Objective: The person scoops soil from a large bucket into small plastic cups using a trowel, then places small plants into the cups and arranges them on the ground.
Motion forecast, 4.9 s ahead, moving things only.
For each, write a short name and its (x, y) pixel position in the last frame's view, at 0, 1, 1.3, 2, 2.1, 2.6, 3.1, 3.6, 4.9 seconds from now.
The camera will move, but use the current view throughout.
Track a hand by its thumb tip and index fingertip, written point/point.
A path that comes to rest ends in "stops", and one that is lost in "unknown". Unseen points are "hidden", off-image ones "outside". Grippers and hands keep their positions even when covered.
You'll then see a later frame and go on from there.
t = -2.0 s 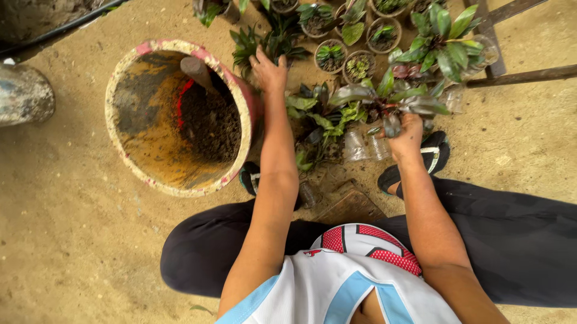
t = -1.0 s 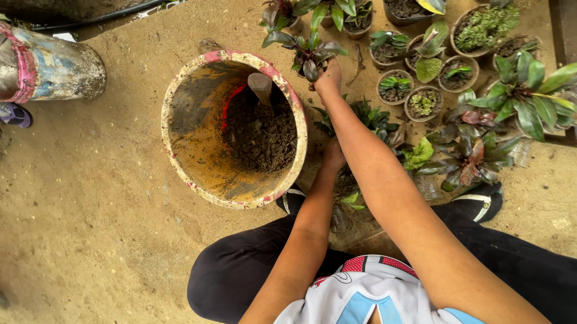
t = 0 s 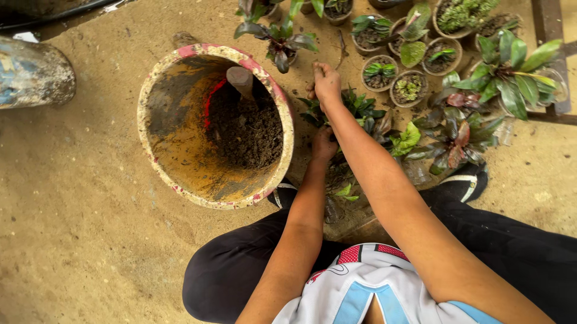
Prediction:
dark green leafy plant: (350, 110) (336, 125) stops
bunch of light green leafy cuttings: (389, 151) (389, 151) (389, 151) (389, 151) (389, 151) (370, 136) (369, 140) (355, 125) (401, 160)
clear plastic cup: (332, 211) (332, 211) (337, 214) (390, 201) (405, 198) (429, 183) (418, 186) (421, 182) (423, 233)
clear plastic cup: hidden (416, 170) (418, 165) (404, 171) (412, 161) (416, 146) hidden hidden hidden
left hand: (337, 137)/(337, 133) (322, 166)/(316, 165) (347, 195)/(327, 184) (392, 167)/(390, 164) (393, 162)/(393, 159) (359, 152)/(361, 158) (373, 174)/(361, 163) (364, 142)/(347, 127) (390, 163)/(386, 143)
right hand: (314, 68)/(315, 63) (412, 190)/(430, 180) (414, 177)/(425, 171) (406, 206)/(403, 189) (422, 203)/(418, 188) (442, 185)/(444, 174) (427, 189)/(421, 178) (434, 168)/(433, 158) (426, 161)/(423, 145)

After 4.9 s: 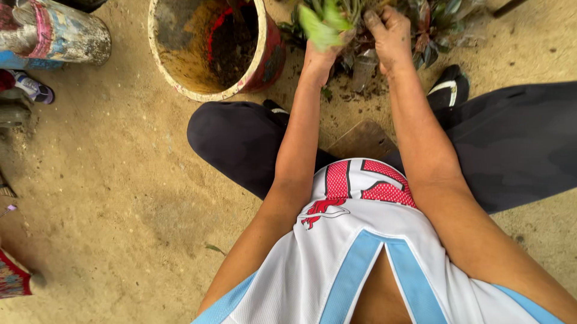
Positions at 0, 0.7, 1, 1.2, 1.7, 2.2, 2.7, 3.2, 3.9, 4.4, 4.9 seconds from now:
bunch of light green leafy cuttings: (341, 18) (334, 24) (351, 23) (341, 20) (352, 24) (341, 23) (347, 22) (349, 26) (349, 28) (351, 26) (368, 31)
left hand: (340, 35)/(336, 18) (353, 36)/(342, 23) (367, 41)/(357, 27) (358, 32)/(351, 21) (357, 44)/(347, 27) (353, 44)/(349, 33) (354, 43)/(353, 36) (331, 33)/(331, 31) (350, 41)/(357, 46) (333, 38)/(332, 33) (349, 45)/(352, 35)
right hand: (365, 20)/(365, 12) (352, 32)/(358, 26) (375, 15)/(381, 10) (370, 25)/(376, 16) (363, 36)/(371, 23) (361, 43)/(365, 33) (378, 22)/(375, 33) (400, 20)/(396, 24) (371, 39)/(369, 42) (367, 33)/(374, 38) (358, 48)/(358, 44)

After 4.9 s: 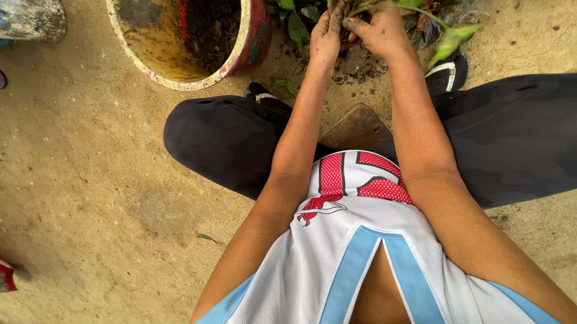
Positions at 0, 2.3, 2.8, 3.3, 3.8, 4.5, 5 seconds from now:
bunch of light green leafy cuttings: (370, 11) hidden (315, 46) (555, 70) (521, 45) (478, 12) (478, 12)
clear plastic cup: hidden (390, 45) (390, 45) (390, 45) (384, 43) (355, 28) (317, 23)
left hand: (337, 17)/(340, 5) (321, 37)/(310, 36) (361, 31)/(360, 36) (351, 76)/(354, 71) (364, 80)/(380, 60) (344, 34)/(345, 29) (315, 37)/(316, 22)
right hand: (348, 21)/(348, 17) (404, 10)/(403, 24) unknown

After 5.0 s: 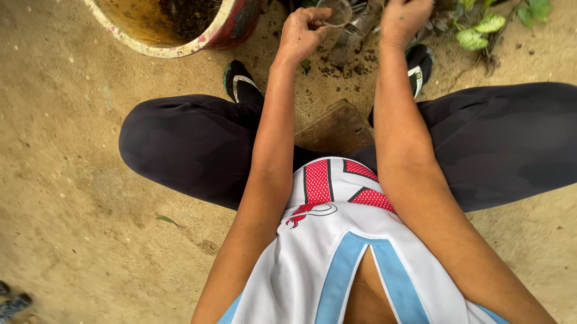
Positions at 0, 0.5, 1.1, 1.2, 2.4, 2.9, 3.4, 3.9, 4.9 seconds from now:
clear plastic cup: (334, 13) (234, 10) (96, 7) outside (81, 6) (87, 14) (141, 2) (138, 8) outside
left hand: (325, 26)/(328, 9) outside (164, 29)/(109, 3) (168, 27)/(115, 4) (162, 24)/(101, 7) (158, 22)/(95, 17) (194, 11)/(168, 4) (183, 10)/(161, 8) (193, 8)/outside

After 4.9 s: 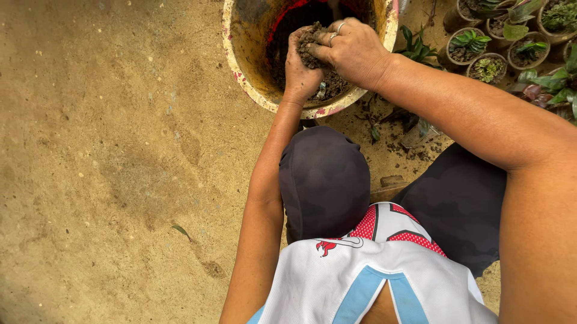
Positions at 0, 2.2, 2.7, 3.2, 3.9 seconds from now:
clear plastic cup: (312, 50) hidden (418, 116) (419, 119) (413, 126)
right hand: (328, 52)/(315, 45) (484, 119)/(491, 112) (465, 139)/(467, 131) (415, 153)/(407, 131) (410, 144)/(403, 130)

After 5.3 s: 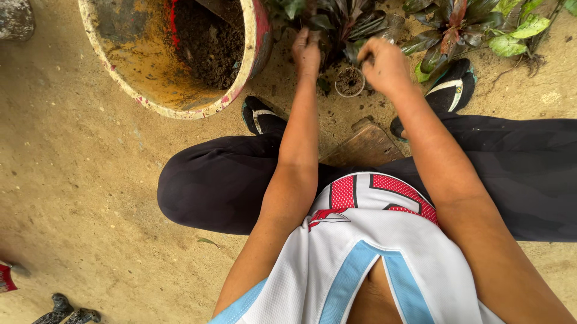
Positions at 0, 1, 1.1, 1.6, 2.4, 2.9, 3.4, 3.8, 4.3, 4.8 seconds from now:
dark green leafy plant: (299, 13) (376, 45) (378, 49) (399, 30) (406, 0) (388, 4) (344, 2) outside outside (393, 1)
clear plastic cup: (350, 82) (346, 82) (353, 75) (364, 54) (388, 30) (375, 35) (363, 40) (369, 29) (368, 38) hidden
left hand: (317, 32)/(314, 24) (351, 97)/(332, 63) (355, 88)/(337, 62) (373, 74)/(373, 48) (411, 36)/(384, 4) (387, 32)/(369, 14) (373, 26)/(371, 11) (377, 27)/(373, 19) (378, 30)/(375, 8) (374, 22)/outside
right hand: (365, 65)/(362, 61) (372, 54)/(385, 40) (378, 52)/(386, 42) (437, 26)/(428, 32) (415, 44)/(421, 35) (392, 33)/(384, 22) (394, 17)/(388, 3) (397, 19)/outside (394, 27)/outside (392, 42)/(396, 24)

